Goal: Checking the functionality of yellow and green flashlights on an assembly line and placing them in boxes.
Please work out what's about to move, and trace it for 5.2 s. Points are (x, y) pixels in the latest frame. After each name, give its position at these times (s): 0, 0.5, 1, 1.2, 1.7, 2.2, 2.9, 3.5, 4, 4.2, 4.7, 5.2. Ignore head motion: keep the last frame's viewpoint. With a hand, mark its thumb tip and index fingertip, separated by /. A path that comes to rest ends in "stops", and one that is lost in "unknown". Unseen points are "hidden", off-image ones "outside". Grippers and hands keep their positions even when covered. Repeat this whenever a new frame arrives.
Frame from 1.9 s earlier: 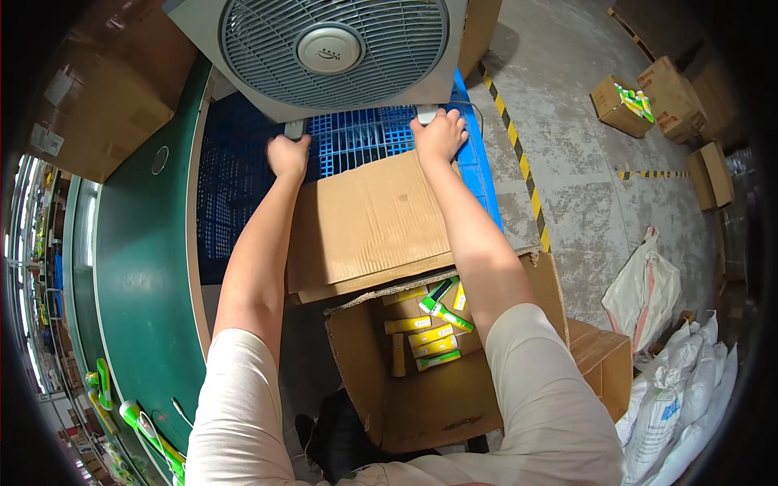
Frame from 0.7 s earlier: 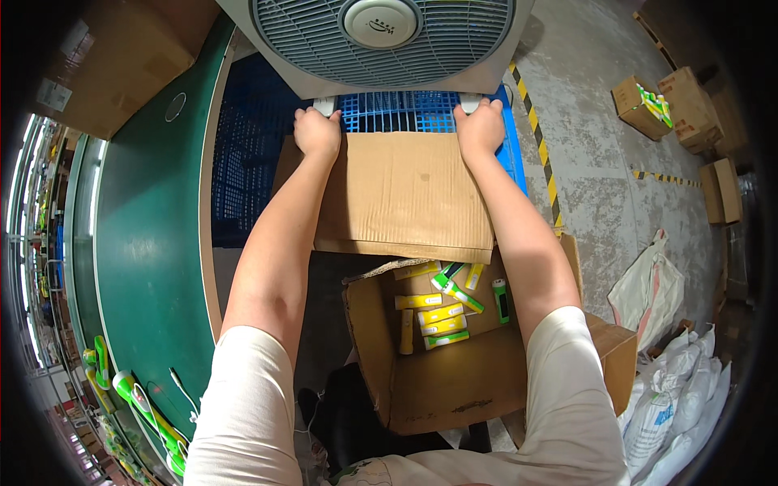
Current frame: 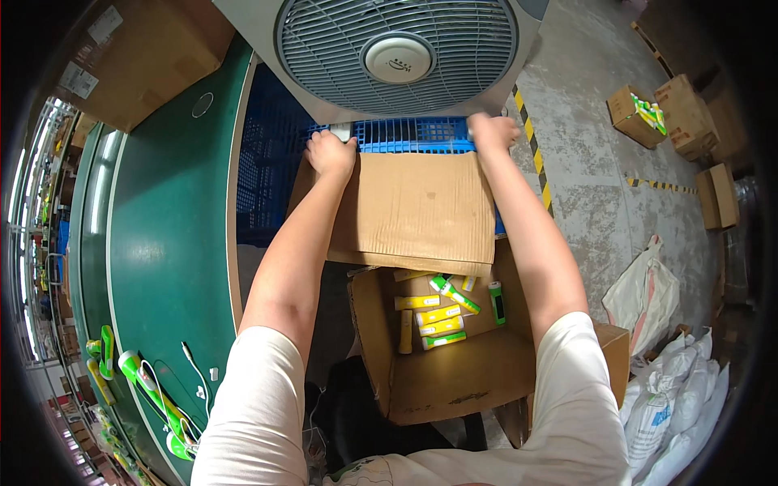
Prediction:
gray box fan: (397, 55) (401, 59) (436, 95) (399, 118) (382, 111) (378, 93) (387, 89) (394, 90) (383, 98) stops
flat cardboard sheet: (404, 210) (404, 210) (404, 210) (404, 210) (380, 214) (378, 208) (388, 199) (406, 190) (403, 195) (404, 197) (392, 192) (392, 192)
left hand: (351, 141)/(327, 138) (351, 144)/(332, 142) (358, 188)/(330, 178) (337, 206)/(306, 197) (424, 232)/(426, 210) (419, 202)/(423, 193) (340, 201)/(287, 209) (344, 171)/(322, 171) (336, 174)/(312, 173) (337, 174)/(313, 171) (331, 173)/(311, 171) (321, 175)/(311, 169)
right hand: (482, 114)/(504, 119) outside unknown

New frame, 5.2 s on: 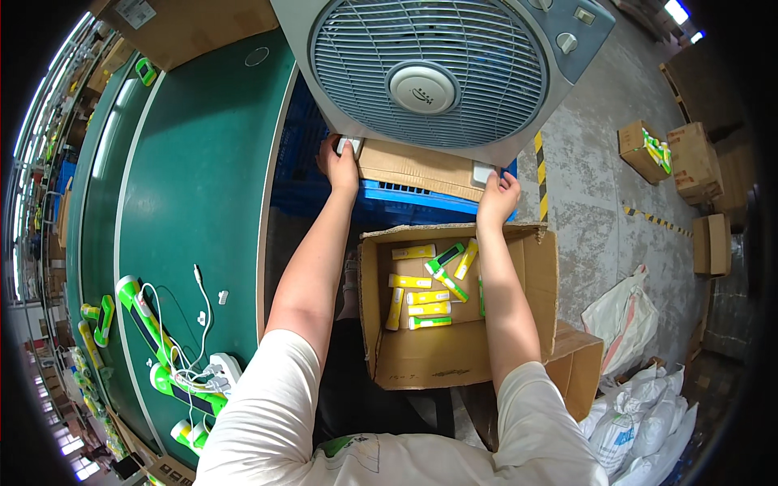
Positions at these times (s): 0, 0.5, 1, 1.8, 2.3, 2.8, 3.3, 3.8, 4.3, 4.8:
gray box fan: (424, 80) (438, 79) (434, 76) (440, 70) (424, 67) (424, 67) (424, 67) (442, 76) (445, 82) (455, 84)
left hand: (349, 142)/(340, 136) (357, 143)/(346, 140) (350, 145)/(339, 142) (360, 145)/(343, 136) (513, 363)/(514, 354) outside outside outside outside outside
right hand: (492, 172)/(506, 175) (480, 172)/(497, 171) (476, 169)/(491, 169) (482, 229)/(480, 229) (402, 316)/(409, 300) (319, 380)/(319, 374) (435, 308)/(440, 305) (478, 158)/(510, 154) (475, 151)/(504, 152) (481, 154)/(509, 157)

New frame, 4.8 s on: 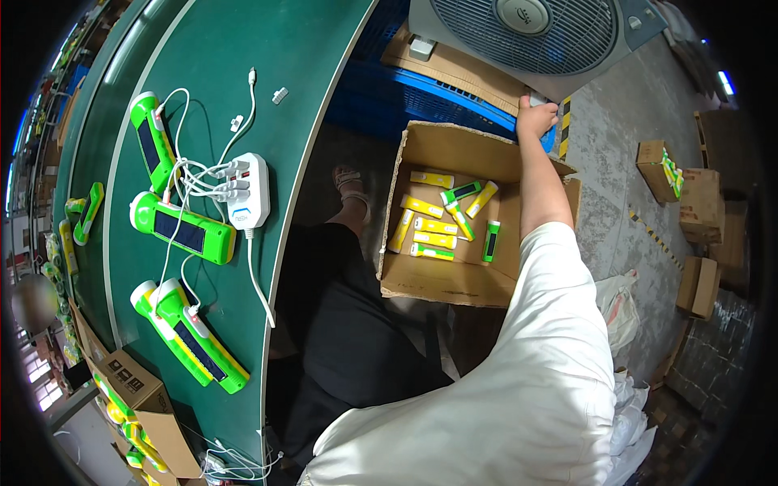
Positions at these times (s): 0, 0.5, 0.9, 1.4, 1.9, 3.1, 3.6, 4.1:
gray box fan: (524, 21) (517, 7) (522, 28) stops
white charging cable: (241, 462) (241, 462) (241, 462) (241, 462) (220, 447) (233, 470) (237, 471) (233, 460)
left hand: (182, 475)/(182, 473) (211, 479)/(211, 476) (223, 480)/(220, 479) (220, 478)/(217, 478) (248, 439)/(233, 441) (239, 467)/(236, 468) (239, 461)/(235, 462) (239, 451)/(235, 451)
right hand: (523, 95)/(547, 106) (525, 96)/(555, 105) (493, 155)/(491, 152) (291, 400)/(292, 392) (187, 445)/(203, 443) unknown

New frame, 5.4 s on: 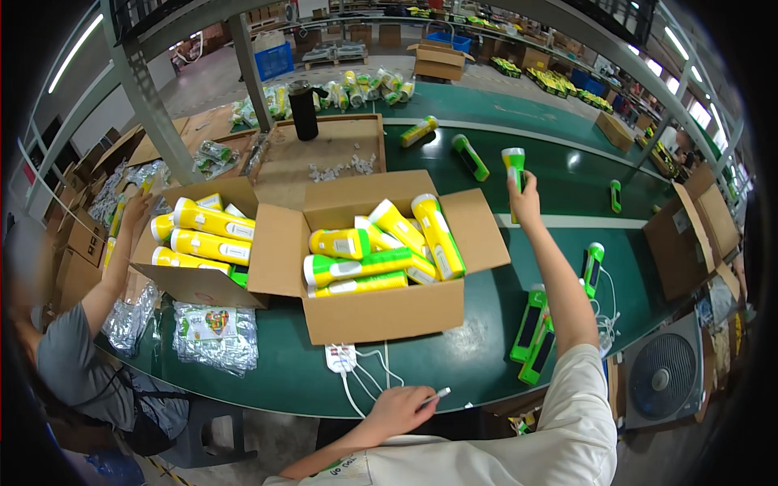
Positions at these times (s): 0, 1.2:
white charging cable: (418, 400) (383, 379)
green and yellow flashlight: (515, 176) (439, 407)
left hand: (435, 400)/(431, 396) (390, 383)/(389, 382)
right hand: (504, 177)/(514, 174) (453, 376)/(427, 387)

